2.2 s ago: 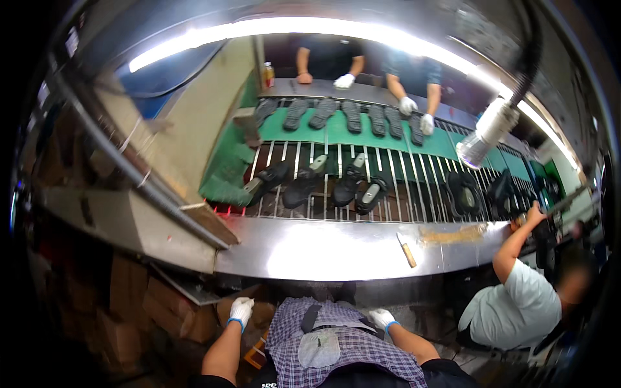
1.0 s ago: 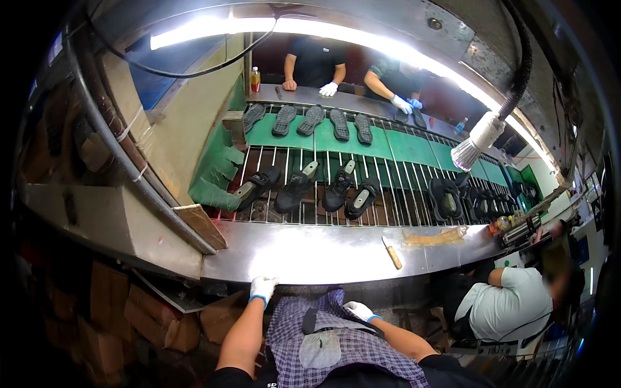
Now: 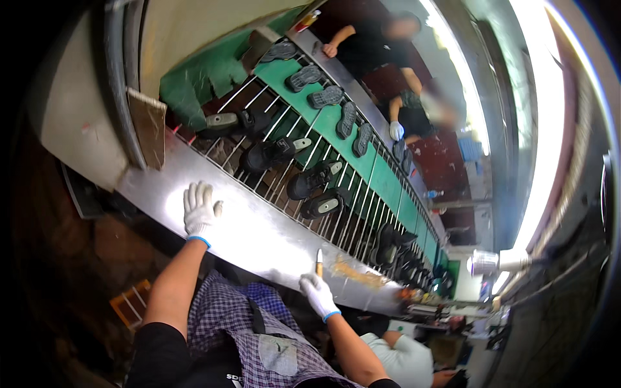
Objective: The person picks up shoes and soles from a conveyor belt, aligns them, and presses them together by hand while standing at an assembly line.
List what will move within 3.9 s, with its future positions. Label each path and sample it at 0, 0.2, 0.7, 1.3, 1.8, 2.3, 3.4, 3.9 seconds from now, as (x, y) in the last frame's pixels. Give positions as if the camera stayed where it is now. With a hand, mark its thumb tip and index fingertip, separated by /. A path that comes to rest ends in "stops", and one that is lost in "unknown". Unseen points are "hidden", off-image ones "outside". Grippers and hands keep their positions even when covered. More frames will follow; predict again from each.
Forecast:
gray rubber sole: (326, 97) (326, 97) (326, 97) (326, 97) (327, 94) (302, 100) (208, 212) (208, 212)
gray rubber sole: (346, 119) (346, 119) (346, 119) (347, 110) (341, 114) (310, 114) (250, 223) (247, 221)
left hand: (221, 204)/(210, 186) (216, 199)/(204, 185) (210, 201)/(198, 185) (204, 209)/(189, 195) (199, 208)/(185, 194) (199, 203)/(187, 188) (194, 196)/(184, 185) (192, 194)/(183, 184)
right hand: (305, 281)/(305, 278) (342, 215)/(344, 208) (331, 139)/(338, 127) (336, 127)/(342, 114) (316, 109)/(317, 107) (317, 132)/(315, 127) (238, 238)/(236, 232) (237, 236)/(235, 230)

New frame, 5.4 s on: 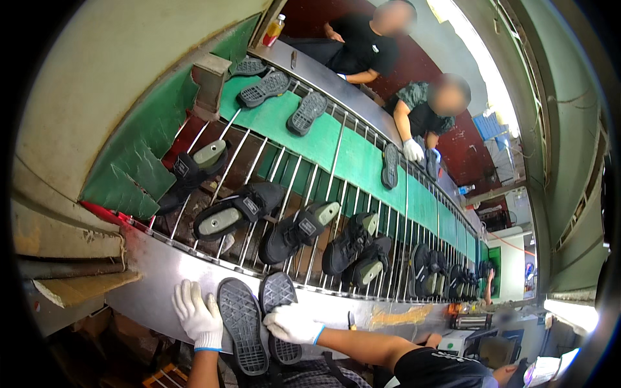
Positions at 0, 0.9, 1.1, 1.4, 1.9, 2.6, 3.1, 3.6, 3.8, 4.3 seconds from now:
gray rubber sole: (243, 325) (243, 325) (243, 325) (243, 325) (232, 315) (228, 322) (191, 284) (188, 283) (190, 285) (178, 298)
gray rubber sole: (280, 316) (277, 312) (276, 313) (275, 311) (268, 307) (262, 308) stops
left hand: (209, 297)/(194, 285) (208, 296)/(196, 283) (208, 295)/(195, 282) (209, 297)/(194, 282) (262, 343)/(235, 315) (243, 355)/(227, 334) (184, 328)/(177, 308) (184, 325)/(171, 307) (183, 325)/(171, 309) (201, 342)/(187, 325)
right hand: (271, 327)/(269, 323) (297, 313)/(300, 299) (296, 313)/(300, 299) (295, 310)/(298, 297) (284, 340)/(286, 330) (279, 339)/(280, 328) (264, 338)/(273, 323) stops

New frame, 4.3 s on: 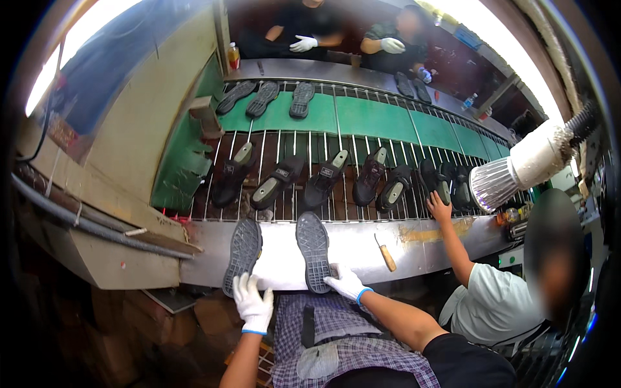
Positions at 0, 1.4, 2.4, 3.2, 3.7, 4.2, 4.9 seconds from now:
gray rubber sole: (243, 255) (222, 255) stops
gray rubber sole: (313, 252) (307, 245) (299, 251) (284, 249) (285, 248) (274, 248) (278, 254)
left hand: (270, 291)/(255, 278) (327, 275)/(307, 260) (309, 288)/(288, 268) (284, 274)/(273, 262) (286, 274)/(272, 256) (284, 277)/(263, 258) (286, 288)/(260, 274)
right hand: (327, 279)/(332, 266) (365, 240)/(360, 236) (350, 264)/(347, 262) (342, 263)/(338, 261) (339, 260)/(335, 260) (341, 259)/(339, 261) (399, 181)/(412, 174)

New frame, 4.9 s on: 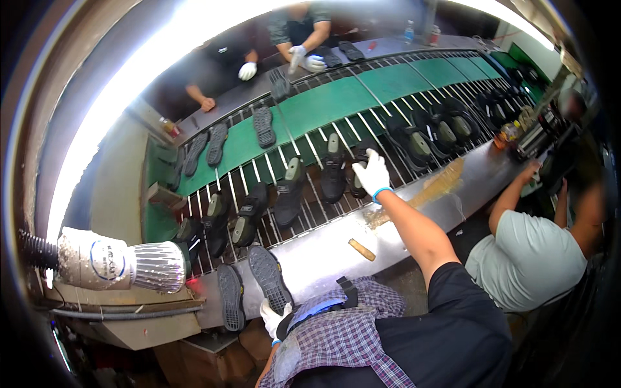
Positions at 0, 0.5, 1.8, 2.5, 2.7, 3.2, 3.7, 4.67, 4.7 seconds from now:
black shoe upper on a last: (289, 193) (289, 193) (289, 193) (289, 193) (289, 193) (297, 193) (304, 192) (235, 298) (239, 298)
left hand: (289, 306)/(263, 300) (290, 306)/(266, 302) (294, 319)/(268, 313) (285, 303)/(258, 296) (283, 304)/(258, 297) (285, 306)/(259, 302) (280, 322)/(260, 325) (209, 293)/(205, 279) (210, 293)/(208, 278)
right hand: (354, 166)/(368, 151) (302, 237)/(304, 233) (334, 200)/(336, 197) (356, 179)/(381, 170) (347, 188)/(373, 178) (299, 198)/(285, 176) (307, 192)/(305, 182) (262, 257)/(261, 258) (265, 259)/(263, 259)

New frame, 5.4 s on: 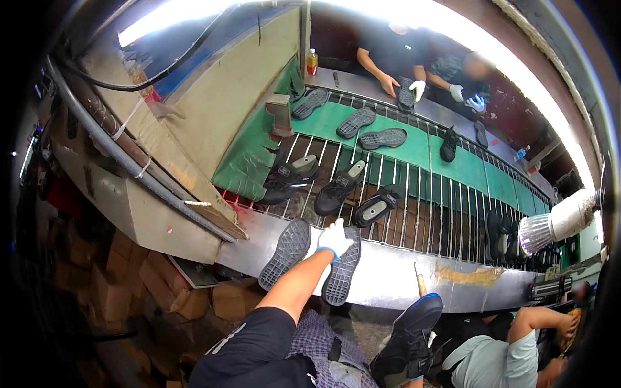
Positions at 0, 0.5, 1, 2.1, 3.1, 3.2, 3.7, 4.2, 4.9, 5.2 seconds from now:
gray rubber sole: (342, 267) (382, 302) (369, 304) (364, 307) (383, 303) (389, 303) (407, 264) (403, 283) (410, 296) (419, 281)
black shoe upper on a last: (409, 341) (412, 321) (374, 332) (366, 337) (414, 294) (417, 293) (427, 284) (418, 310) (394, 338) (397, 340)
left hand: (352, 241)/(341, 227) (394, 273)/(398, 261) (374, 325)/(381, 287) (370, 329)/(374, 295) (441, 267)/(443, 220) (436, 260)/(436, 208) (387, 291)/(393, 237) (408, 275)/(436, 247) (400, 308)/(408, 277) (422, 275)/(423, 269)
right hand: (428, 325)/(406, 324) (440, 311)/(398, 311) (391, 321)/(364, 321) (382, 320)/(359, 319) (455, 238)/(450, 207) (440, 240)/(433, 205) (450, 258)/(447, 209) (452, 292)/(454, 238) (424, 324)/(440, 248) (409, 322)/(433, 257)

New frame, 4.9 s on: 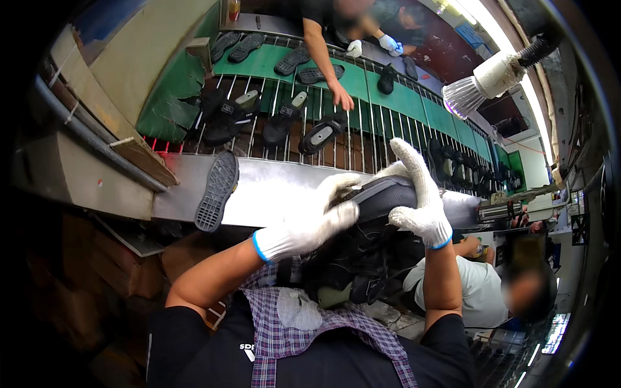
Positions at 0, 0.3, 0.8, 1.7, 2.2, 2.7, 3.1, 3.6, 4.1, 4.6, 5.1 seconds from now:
gray rubber sole: (367, 192) (364, 174) (359, 148) (375, 169) (350, 166) (357, 160) (367, 164) (361, 160) (352, 161) (392, 117) (368, 149)
black shoe upper on a last: (359, 247) (362, 245) (334, 204) (341, 187) (330, 188) (339, 187) (350, 185) (345, 189) (330, 191) (369, 177) (364, 197)
left hand: (358, 213)/(359, 182) (376, 172)/(374, 172) (346, 128)/(348, 125) (345, 101)/(349, 107) (320, 117)/(317, 119) (353, 111)/(337, 121) (357, 104)/(345, 116) (345, 104)/(335, 118) (332, 116)/(319, 118) (362, 109)/(361, 102) (364, 161)/(359, 149)
right hand: (389, 222)/(390, 146) (373, 220)/(385, 146) (362, 162)/(335, 152) (371, 133)/(365, 119) (353, 189)/(361, 158) (358, 172)/(356, 148) (372, 195)/(375, 157) (370, 205)/(367, 174) (356, 226)/(354, 180) (393, 167)/(388, 113) (405, 133)/(390, 124)

